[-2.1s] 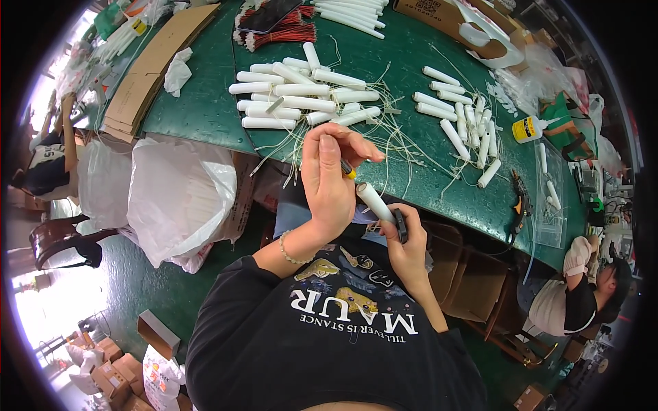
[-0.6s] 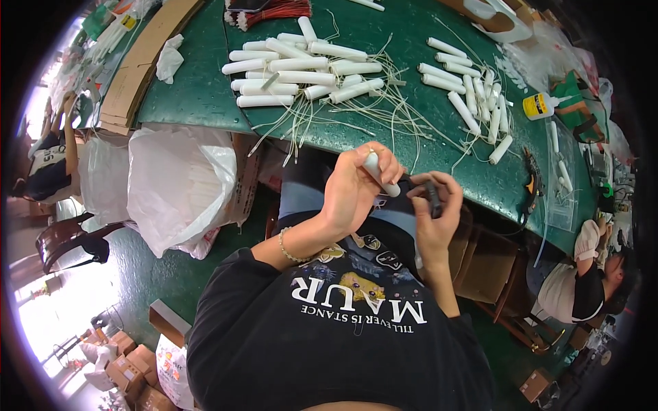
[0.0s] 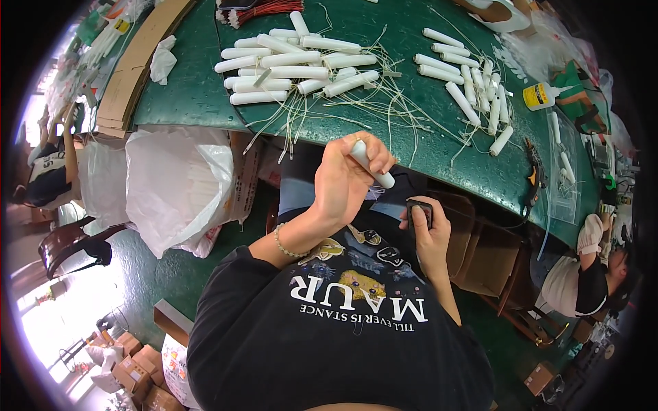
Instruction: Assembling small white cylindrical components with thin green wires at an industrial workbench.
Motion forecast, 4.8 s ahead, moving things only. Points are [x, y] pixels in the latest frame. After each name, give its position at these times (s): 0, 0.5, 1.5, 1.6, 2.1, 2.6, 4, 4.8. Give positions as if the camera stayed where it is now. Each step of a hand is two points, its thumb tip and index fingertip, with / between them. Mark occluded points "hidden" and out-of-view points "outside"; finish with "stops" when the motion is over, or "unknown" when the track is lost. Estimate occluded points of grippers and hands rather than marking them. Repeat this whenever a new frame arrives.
grey remote control: [418, 215] [441, 199] [449, 193] [451, 194] [424, 220] [423, 205] [583, 192] [559, 60]
yellow and black batteries: hidden hidden hidden hidden hidden hidden [393, 172] [370, 178]
white candle tube with wire: [371, 164] [398, 178] [397, 182] [395, 180] [382, 177] [379, 161] [559, 175] [559, 175]
white candle tube with wire: [487, 70] [487, 70] [487, 70] [487, 70] [487, 70] [487, 70] [487, 70] [518, 73]
left hand: [351, 135]/[366, 159] [395, 172]/[403, 189] [400, 183]/[406, 196] [398, 179]/[403, 193] [385, 164]/[390, 182] [364, 134]/[375, 155] [391, 124]/[396, 126] [366, 127]/[370, 130]
right hand: [414, 207]/[410, 201] [414, 196]/[424, 179] [426, 188]/[434, 167] [441, 188]/[443, 168] [435, 205]/[422, 201] [397, 205]/[405, 191] [579, 181]/[584, 183] [540, 49]/[542, 54]

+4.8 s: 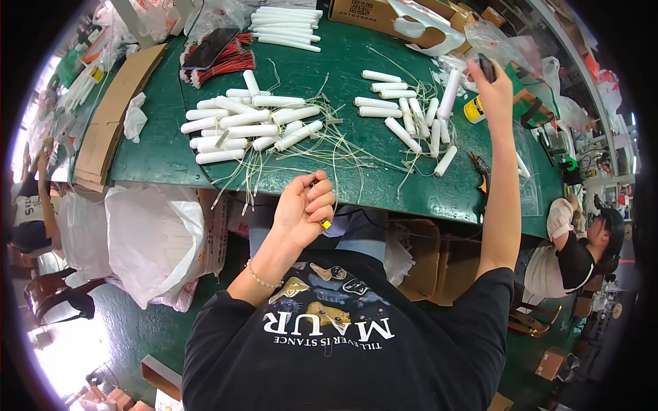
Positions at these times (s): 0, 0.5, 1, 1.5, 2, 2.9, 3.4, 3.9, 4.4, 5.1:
grey remote control: [487, 69] [439, 128] [429, 174] [372, 223] [371, 223] [376, 217] [373, 220] [398, 229] [384, 246] [361, 212]
yellow and black batteries: [323, 219] [340, 196] [320, 211] [299, 179] [312, 188] hidden hidden hidden hidden hidden
white candle tube with wire: [449, 94] [365, 154] [344, 185] [341, 211] [344, 208] [350, 199] [348, 200] [329, 194] [331, 196] [327, 190]
left hand: [314, 174]/[317, 177] [332, 158]/[338, 160] [315, 158]/[321, 164] [282, 143]/[294, 147] [287, 145]/[307, 148] [329, 177]/[341, 178] [331, 181]/[352, 201] [305, 173]/[322, 188] [307, 175]/[322, 188] [307, 170]/[314, 178]
right hand: [467, 65]/[471, 68] [416, 112]/[410, 112] [400, 174]/[407, 159] [356, 225]/[361, 207] [351, 224]/[356, 210] [352, 217]/[360, 203] [351, 218]/[362, 204] [391, 226]/[390, 215] [394, 231]/[379, 229] [344, 210]/[356, 192]

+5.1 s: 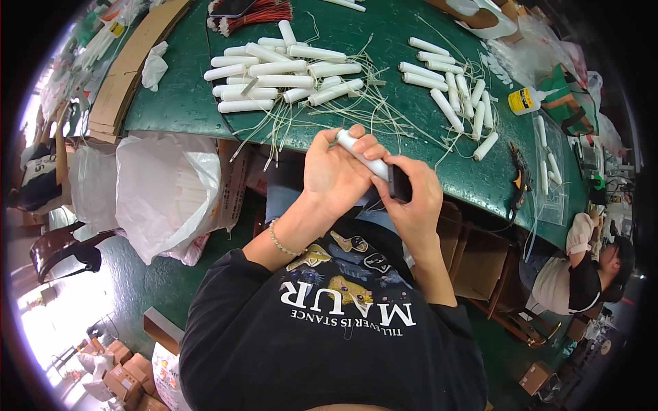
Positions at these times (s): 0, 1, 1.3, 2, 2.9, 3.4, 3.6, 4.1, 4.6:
grey remote control: [398, 184] [389, 79] [454, 116] hidden [496, 183] [485, 153] [478, 144] [481, 146] [485, 149]
yellow and black batteries: hidden [326, 168] [328, 170] [329, 172] [357, 173] [397, 181] stops
white candle tube with wire: [363, 154] [306, 57] stops
white candle tube with wire: [447, 110] [447, 110] [442, 104] [564, 183] [492, 157] [474, 131] [466, 123] [469, 123] [477, 124]
white candle tube with wire: [478, 120] [478, 120] [476, 120] [467, 119] [465, 139] stops
left hand: [343, 129]/[351, 139] [326, 116]/[327, 119] [328, 117]/[330, 120] [329, 117]/[334, 120] [367, 125]/[377, 132] [427, 128]/[433, 140] [427, 128]/[433, 138] [421, 124]/[436, 135] [419, 118]/[432, 125]
right hand: [379, 180]/[396, 162] [384, 77]/[388, 61] [450, 117]/[462, 112] [554, 195]/[547, 172] [487, 170]/[482, 159] [469, 147]/[469, 147] [459, 137]/[462, 135] [460, 136]/[462, 133] [467, 138]/[464, 132]

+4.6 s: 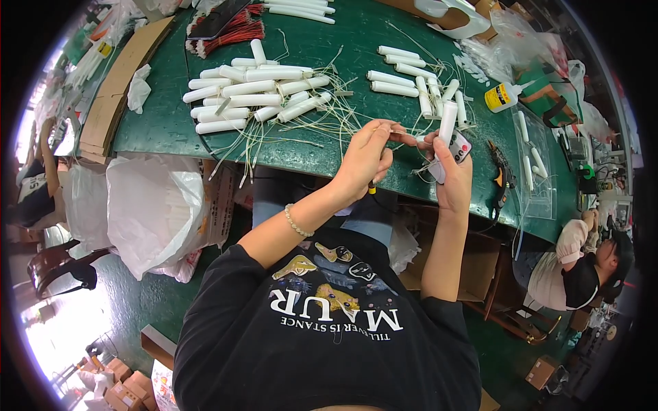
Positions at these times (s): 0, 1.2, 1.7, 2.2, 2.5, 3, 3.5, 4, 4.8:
grey remote control: [458, 149] [487, 162] [481, 164] [483, 168] [483, 168] [499, 196] [460, 233] [385, 223] [394, 208]
yellow and black batteries: [371, 187] hidden hidden hidden hidden [366, 179] [355, 190] [350, 194] hidden
white candle tube with wire: [447, 124] [484, 144] [477, 147] [480, 150] [480, 152] [503, 178] [462, 221] [365, 209] [373, 186]
left hand: [386, 125]/[401, 130] [397, 119]/[408, 123] [401, 132]/[407, 137] [399, 134]/[408, 135] [398, 130]/[408, 132] [396, 129]/[408, 133] [374, 124]/[392, 125] [345, 122]/[367, 117] [360, 155]/[382, 157]
right hand: [438, 140]/[434, 134] [476, 147]/[471, 134] [469, 150]/[465, 140] [471, 154]/[468, 142] [472, 153]/[470, 141] [493, 185]/[491, 167] [441, 241]/[439, 223] [366, 225]/[371, 207] [369, 204]/[380, 188]

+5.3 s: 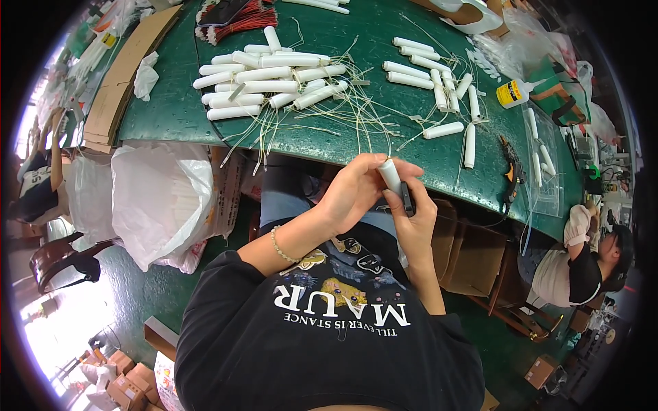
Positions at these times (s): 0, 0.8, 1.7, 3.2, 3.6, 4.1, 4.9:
grey remote control: [407, 198] [445, 219] [432, 211] [400, 232] [384, 220] [405, 212] [423, 203]
white candle tube with wire: [391, 177] [364, 172] [367, 174] [350, 160] [350, 159] [349, 158] [343, 157]
left hand: [378, 156]/[408, 163] [349, 144]/[363, 163] [352, 146]/[366, 165] [322, 129]/[336, 145] [324, 131]/[331, 144] [321, 133]/[329, 144] [309, 133]/[321, 146]
right hand: [385, 194]/[397, 177] [451, 207]/[444, 199] [445, 198]/[432, 190] [387, 226]/[385, 221] [378, 209]/[371, 201] [390, 200]/[391, 194] [404, 191]/[406, 186]

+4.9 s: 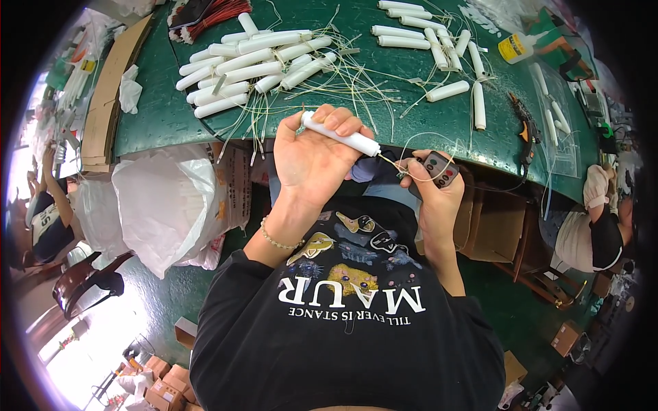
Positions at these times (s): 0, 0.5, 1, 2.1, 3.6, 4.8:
grey remote control: [435, 173] [427, 170] [431, 170] [427, 164] [416, 203] [410, 207]
left hand: [299, 113]/[314, 125] [297, 114]/[310, 125] [302, 114]/[314, 124] [312, 113]/[322, 121] unknown
right hand: [413, 162]/[415, 156] [407, 159]/[407, 154] [409, 159]/[413, 150] [403, 155]/[407, 151] [431, 179]/[413, 183] [425, 183]/[401, 183]

